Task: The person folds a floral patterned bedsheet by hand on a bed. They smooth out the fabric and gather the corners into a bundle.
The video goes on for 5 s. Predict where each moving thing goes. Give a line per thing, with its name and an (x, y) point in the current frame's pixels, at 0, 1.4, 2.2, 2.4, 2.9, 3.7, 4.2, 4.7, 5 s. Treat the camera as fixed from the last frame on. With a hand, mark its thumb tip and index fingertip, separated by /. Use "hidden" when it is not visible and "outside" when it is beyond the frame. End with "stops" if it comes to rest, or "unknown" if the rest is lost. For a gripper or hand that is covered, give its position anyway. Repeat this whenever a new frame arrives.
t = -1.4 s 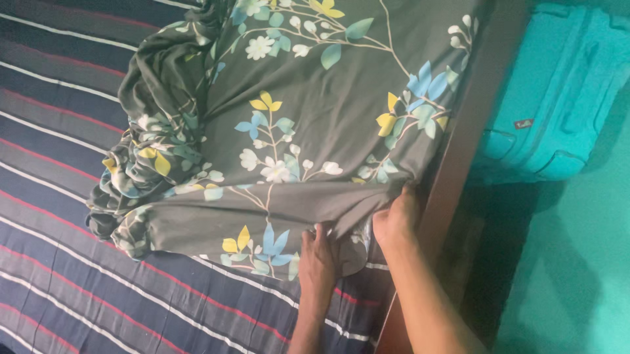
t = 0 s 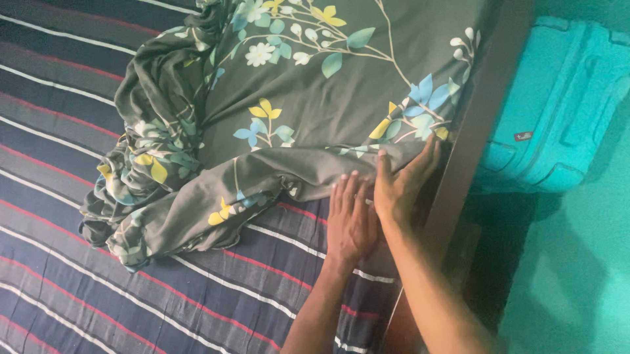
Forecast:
grey floral bedsheet: (281, 110) (289, 94) (288, 84) (292, 79) (299, 76) stops
left hand: (371, 206)/(364, 180) (422, 197)/(403, 156) (420, 183)/(390, 148) (424, 177)/(393, 144) (421, 178)/(394, 145) (420, 179)/(394, 150) (405, 159)/(391, 156) (404, 141)/(394, 145) (404, 129)/(382, 136)
right hand: (381, 154)/(434, 135) (403, 126)/(445, 113) (422, 108)/(439, 112) (438, 112)/(430, 113) (440, 111)/(419, 108) (440, 110)/(426, 113) (438, 108)/(426, 113) (444, 109)/(427, 111) (440, 101)/(426, 107)

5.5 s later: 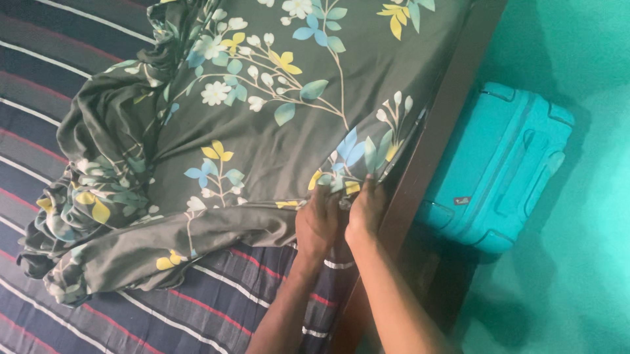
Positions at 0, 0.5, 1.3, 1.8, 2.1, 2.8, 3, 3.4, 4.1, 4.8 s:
grey floral bedsheet: (242, 134) (242, 135) (242, 136) (240, 135) (235, 136) (232, 132) (229, 130) (231, 129) (232, 125) (233, 124)
left hand: (334, 199)/(329, 184) (329, 210)/(331, 194) (327, 203)/(317, 187) (330, 214)/(323, 196) (327, 209)/(309, 189) (297, 188)/(285, 176) (290, 174)/(270, 155) (305, 187)/(285, 159) (355, 187)/(347, 154) (359, 179)/(347, 148)
right hand: (372, 176)/(362, 172) (347, 173)/(352, 172) (351, 172)/(353, 169) (330, 177)/(339, 166) (351, 170)/(344, 170) (366, 162)/(334, 157) (343, 163)/(328, 163) (345, 166)/(329, 166) (359, 144)/(406, 129) (409, 115)/(392, 111)

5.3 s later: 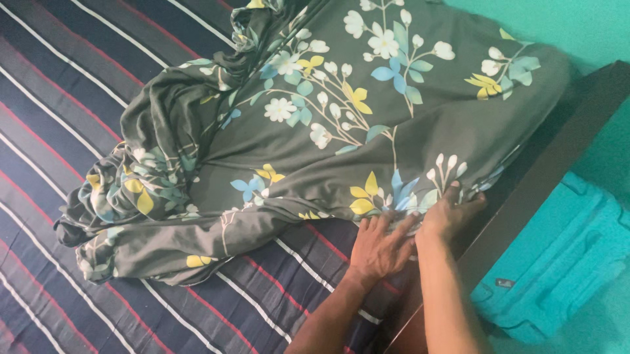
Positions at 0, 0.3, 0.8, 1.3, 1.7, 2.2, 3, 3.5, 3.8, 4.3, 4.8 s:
grey floral bedsheet: (295, 149) (293, 148) (295, 149) (294, 147) (297, 143) (296, 142) (298, 134) (301, 130) stops
left hand: (412, 244)/(414, 213) (409, 243)/(411, 218) (433, 220)/(415, 219) (429, 204)/(418, 215) (426, 192)/(430, 167) (411, 166)/(417, 149) (376, 184)/(370, 156) (484, 173)/(497, 147) (494, 162)/(496, 146) (493, 167)/(487, 156) (491, 169)/(489, 150)
right hand: (456, 187)/(474, 194) (452, 181)/(453, 187) (463, 178)/(466, 177) (480, 173)/(467, 175) (457, 189)/(491, 161) (452, 142)/(457, 139) (408, 143)/(414, 138) (506, 104)/(558, 94) (541, 99)/(542, 100) (540, 104)/(514, 101) (538, 105)/(519, 94)

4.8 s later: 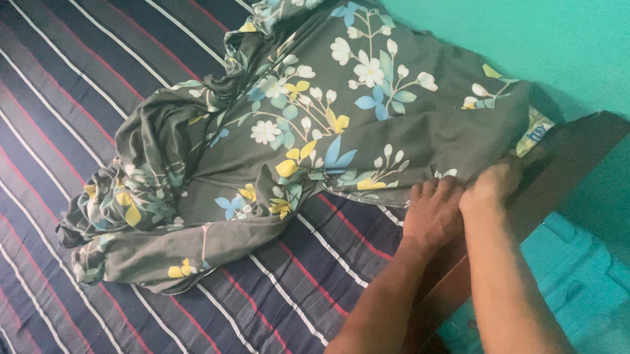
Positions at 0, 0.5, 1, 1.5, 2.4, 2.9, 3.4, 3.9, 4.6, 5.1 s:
left hand: (461, 210)/(460, 190) (465, 211)/(463, 195) (454, 199)/(452, 173) (457, 193)/(450, 178) (347, 137)/(340, 119) (351, 156)/(338, 132) (489, 171)/(480, 118) (461, 174)/(459, 137) (466, 180)/(467, 140) (458, 186)/(465, 159)
right hand: (514, 147)/(499, 132) (548, 156)/(529, 127) (518, 150)/(505, 138) (516, 133)/(502, 131) (437, 146)/(458, 132) (447, 137)/(455, 137) (540, 95)/(536, 104) (514, 108)/(510, 105) (484, 104)/(499, 90) (483, 108)/(482, 102)

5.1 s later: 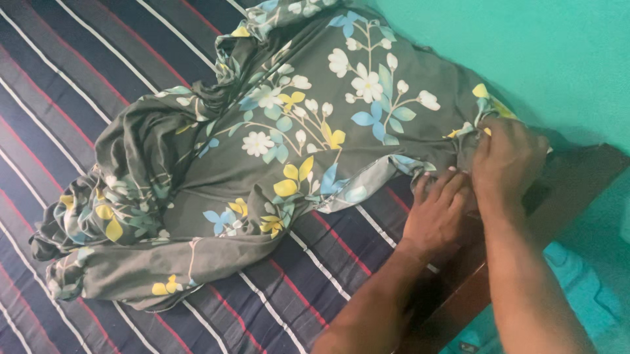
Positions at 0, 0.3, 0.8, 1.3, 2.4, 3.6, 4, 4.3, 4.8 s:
left hand: (457, 212)/(465, 185) (457, 214)/(464, 189) (451, 207)/(453, 191) (442, 156)/(431, 129) (396, 157)/(403, 133) (412, 176)/(407, 142) stops
right hand: (485, 135)/(485, 130) (503, 131)/(493, 122) (503, 130)/(490, 122) (480, 122)/(474, 114) (445, 139)/(461, 121) (452, 137)/(473, 116) (453, 121)/(481, 94) (451, 117)/(483, 92) (467, 78)/(464, 103)

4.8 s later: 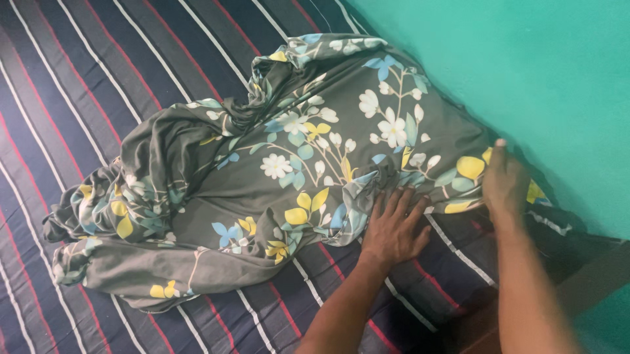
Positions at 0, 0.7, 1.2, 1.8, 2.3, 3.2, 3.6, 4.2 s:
grey floral bedsheet: (282, 189) (282, 189) (284, 188) (284, 189) (285, 190) (282, 186) (278, 185) (251, 172)
left hand: (429, 231)/(425, 198) (429, 227)/(424, 197) (429, 227)/(423, 195) (428, 226)/(417, 195) (427, 227)/(417, 191) (420, 229)/(425, 204) (417, 221)/(414, 195) (333, 160)/(325, 133)
right hand: (497, 144)/(489, 165) (479, 159)/(481, 164) (465, 162)/(463, 166) (464, 163)/(480, 137) (479, 149)/(482, 131) (453, 147)/(452, 138) (463, 148)/(457, 142) (452, 150)/(447, 147)

